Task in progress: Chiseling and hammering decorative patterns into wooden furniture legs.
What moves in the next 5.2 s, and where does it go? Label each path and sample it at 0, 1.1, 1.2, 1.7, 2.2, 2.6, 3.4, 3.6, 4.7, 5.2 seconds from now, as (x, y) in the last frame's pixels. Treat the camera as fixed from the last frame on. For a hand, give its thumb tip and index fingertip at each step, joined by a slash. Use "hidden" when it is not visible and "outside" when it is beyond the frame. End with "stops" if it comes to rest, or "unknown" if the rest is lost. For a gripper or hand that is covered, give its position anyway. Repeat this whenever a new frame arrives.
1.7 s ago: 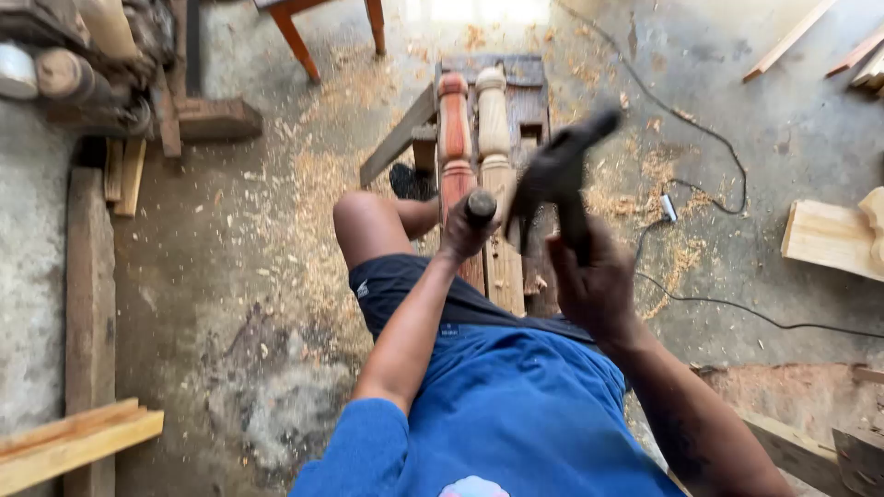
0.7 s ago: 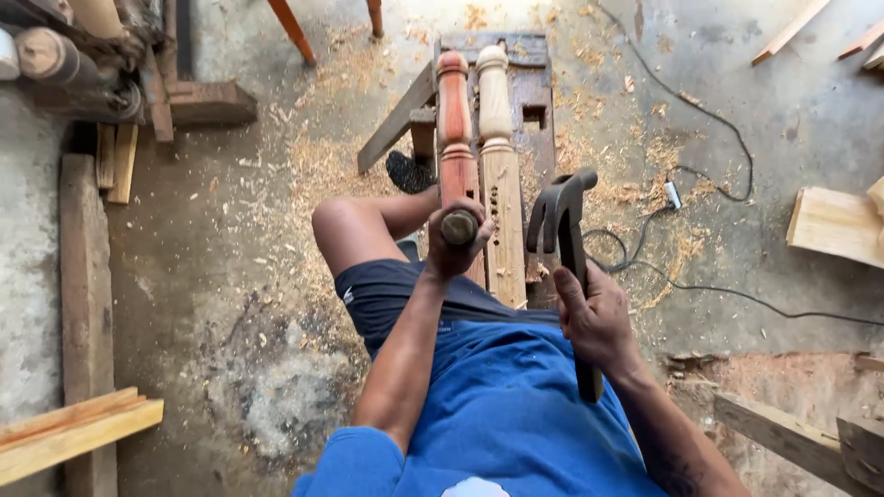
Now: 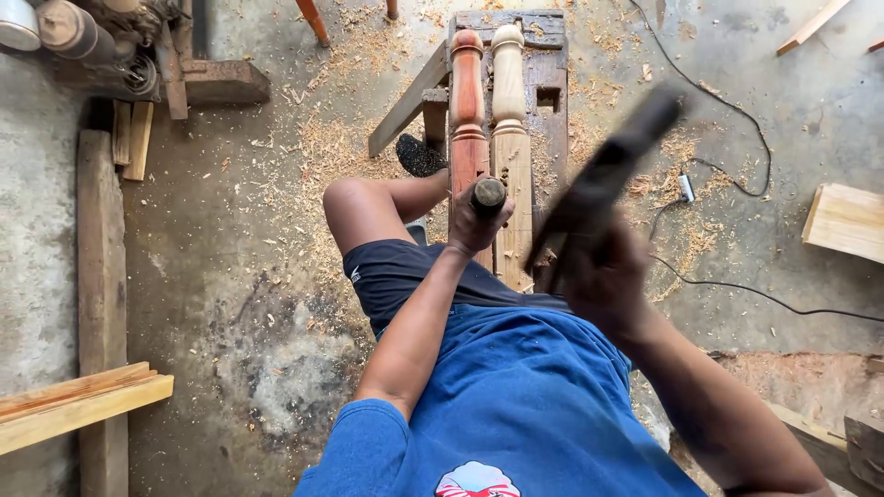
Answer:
claw hammer: (591, 221) (567, 235) (568, 229) (538, 226) (652, 299) (643, 318) (652, 325) (650, 337) (601, 165) (564, 55)
wide chisel with black ribbed handle: (486, 202) (465, 217) (467, 215) (480, 224) (505, 134) (581, 122) (550, 111) stops
narrow chisel with wooden handle: hidden hidden hidden hidden hidden hidden (557, 254) (592, 234) (493, 78) (487, 104)
left hand: (513, 204)/(501, 191) (495, 215)/(485, 211) (497, 215)/(488, 210) (512, 220)/(502, 203) (554, 134)/(530, 105) (587, 148)/(600, 147) (565, 254)/(563, 249) (591, 236)/(597, 228) (526, 64)/(505, 60) (508, 92)/(496, 82)
right hand: (574, 239)/(585, 240) (552, 257)/(560, 261) (554, 252)/(562, 258) (534, 247)/(551, 249) (650, 273)/(639, 297) (645, 300)/(633, 319) (656, 298)/(644, 316) (655, 302)/(643, 321) (593, 158)/(592, 185) (547, 52)/(563, 76)

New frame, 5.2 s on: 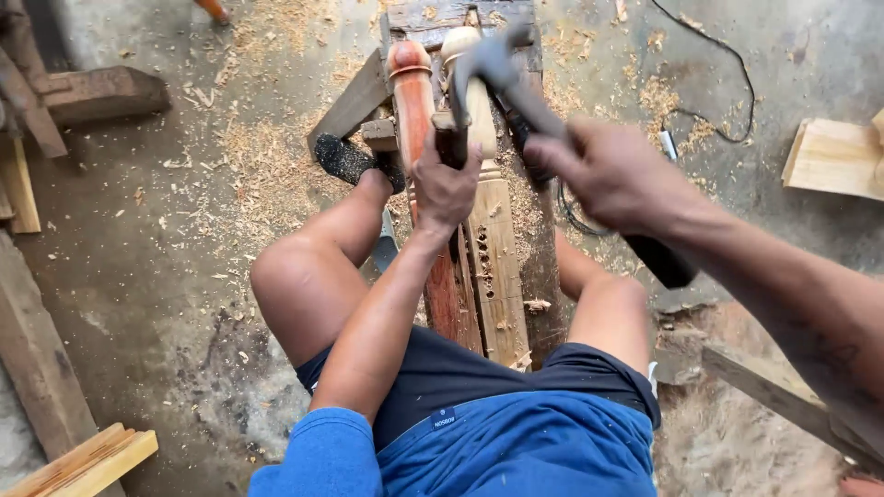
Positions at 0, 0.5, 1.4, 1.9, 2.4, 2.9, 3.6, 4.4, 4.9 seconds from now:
claw hammer: (559, 138) (589, 101) (517, 139) (534, 178) (616, 143) (548, 126) (557, 81) (556, 100) (524, 165)
narrow chisel with wooden handle: (450, 159) (447, 151) (458, 168) (472, 215) (466, 169) (464, 163) (459, 148) (467, 141) (470, 166)
left hand: (477, 142)/(458, 121) (475, 127)/(458, 115) (483, 149)/(472, 153) (503, 207)/(499, 207) (494, 145)/(485, 133) (487, 147)/(475, 134) (482, 140)/(470, 137) (484, 139)/(472, 132) (494, 152)/(484, 147)
right hand: (535, 142)/(558, 160) (535, 51)/(541, 100) (514, 124)/(540, 147) (511, 194)/(551, 216) (599, 149)/(612, 182) (519, 147)/(533, 156) (512, 57)/(547, 101) (514, 88)/(528, 89) (511, 180)/(544, 189)

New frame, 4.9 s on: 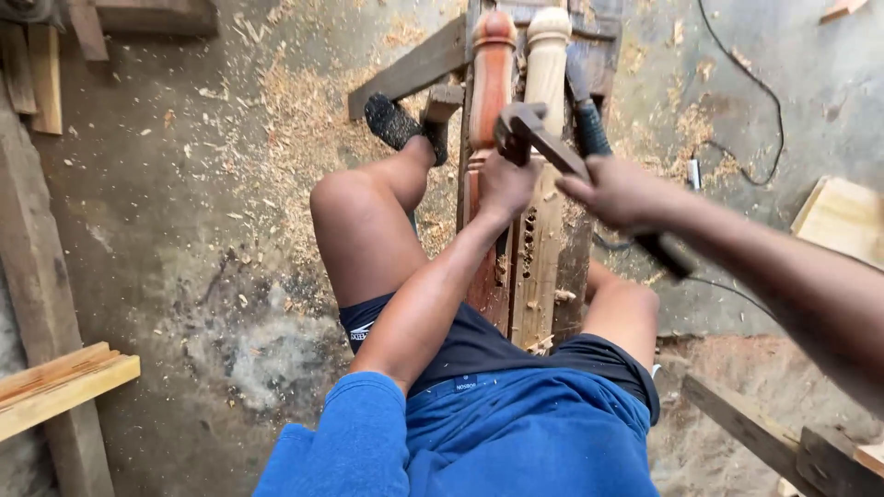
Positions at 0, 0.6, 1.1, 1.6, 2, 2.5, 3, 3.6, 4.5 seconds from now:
claw hammer: (573, 168) (643, 334) (638, 374) (631, 358) (700, 370) (642, 322) (626, 324) (631, 357) (628, 363)
narrow chisel with wooden handle: (512, 166) (564, 279) (524, 227) (519, 249) (533, 268) (512, 266) (507, 164) (527, 351) (458, 212)
left hand: (539, 156)/(529, 151) (609, 304)/(593, 259) (548, 228)/(542, 210) (577, 232)/(544, 243) (584, 250)/(553, 254) (553, 250)/(535, 251) (544, 138)/(525, 140) (557, 378)/(546, 373) (499, 240)/(498, 204)
right hand: (559, 179)/(587, 195) (635, 324)/(626, 347) (635, 355)/(620, 372) (624, 361)/(608, 373) (694, 388)/(663, 368) (622, 366)/(630, 356) (610, 349)/(614, 352) (627, 352)/(610, 368) (633, 350)/(610, 367)

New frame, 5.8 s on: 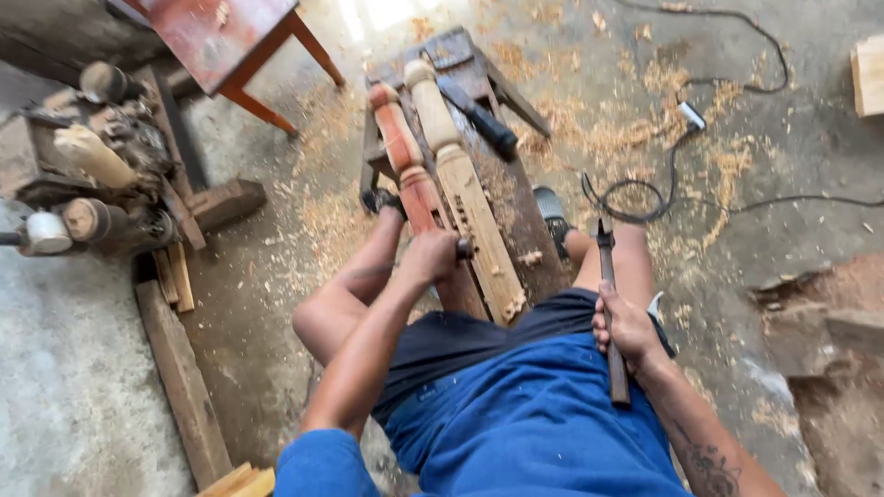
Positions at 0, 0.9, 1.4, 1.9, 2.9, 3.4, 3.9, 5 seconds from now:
claw hammer: (610, 304) (612, 306) (603, 306) (599, 294) (593, 300) (555, 303) (589, 360) (522, 341)
narrow chisel with wooden handle: (425, 258) (414, 199) (417, 186) (408, 198) (410, 261) (456, 343) (459, 344) (456, 318)
left hand: (456, 263)/(453, 255) (443, 174)/(430, 184) (441, 159)/(426, 166) (424, 165)/(418, 174) (433, 259)/(414, 238) (492, 355)/(475, 343) (497, 353)/(477, 349) (485, 308)/(474, 308)
right hand: (607, 291)/(599, 314) (608, 284)/(600, 308) (595, 284)/(593, 309) (591, 276)/(588, 302) (587, 283)/(586, 308) (549, 320)/(559, 333) (574, 377)/(570, 343) (521, 354)/(532, 333)

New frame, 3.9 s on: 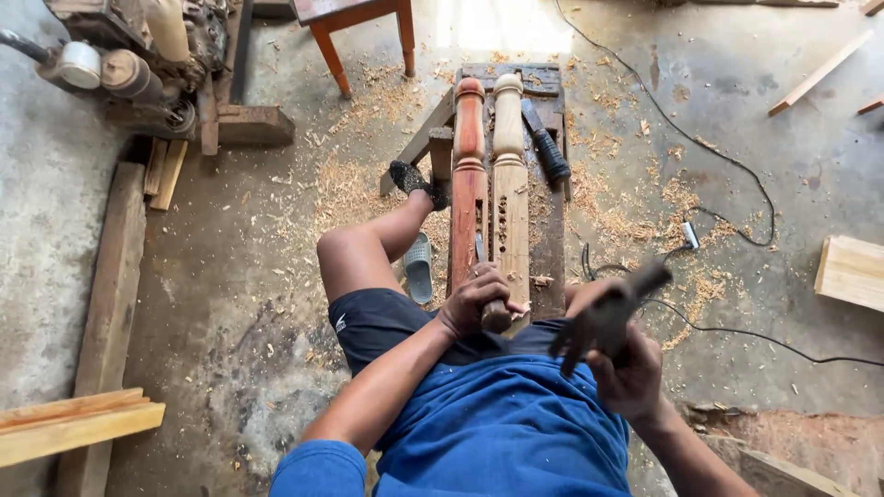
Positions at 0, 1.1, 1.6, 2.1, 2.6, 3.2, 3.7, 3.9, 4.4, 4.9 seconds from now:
claw hammer: (615, 331) (537, 319) (564, 325) (546, 334) (534, 331) (568, 303) (591, 290) (577, 288) (577, 283) (567, 368)
narrow chisel with wooden handle: (489, 290) (487, 275) (491, 290) (491, 278) (489, 265) (446, 165) (505, 290) (499, 290) (500, 253) (501, 276)
left hand: (520, 312)/(506, 298) (516, 276)/(508, 271) (510, 306)/(508, 294) (510, 306)/(518, 300) (511, 297)/(508, 292) (457, 136)/(456, 135) (520, 310)/(521, 301) (504, 303)/(513, 299) (527, 267)/(517, 257) (517, 294)/(525, 286)
right hand: (596, 341)/(599, 314) (532, 329)/(549, 315) (557, 340)/(569, 339) (537, 339)/(559, 327) (525, 342)/(550, 333) (553, 315)/(569, 315) (584, 303)/(587, 294) (576, 301)/(582, 292) (570, 298)/(572, 296) (561, 372)/(566, 351)

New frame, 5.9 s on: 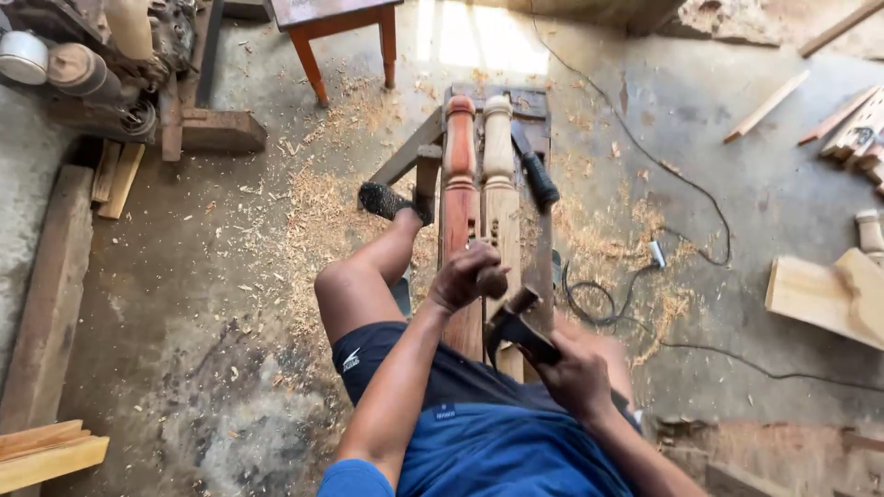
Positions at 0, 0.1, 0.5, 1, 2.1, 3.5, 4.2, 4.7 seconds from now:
claw hammer: (536, 345) (552, 343) (562, 360) (538, 348) (589, 355) (613, 217) (565, 272) (635, 385)
narrow chisel with wooden handle: (485, 271) (487, 206) (474, 314) (474, 286) (465, 169) (482, 187) (466, 225) (473, 140)
left hand: (503, 265)/(499, 256) (513, 210)/(503, 195) (486, 324)/(489, 316) (489, 310)/(498, 307) (502, 161)/(487, 166) (507, 182)/(496, 171) (494, 223)/(474, 202) (497, 120)/(470, 123)
right hand: (530, 350)/(547, 339) (533, 351)/(551, 349) (548, 368)/(557, 355) (534, 335)/(541, 342) (573, 359)/(583, 360) (600, 212)/(581, 220) (555, 274)/(564, 289) (634, 366)/(623, 394)

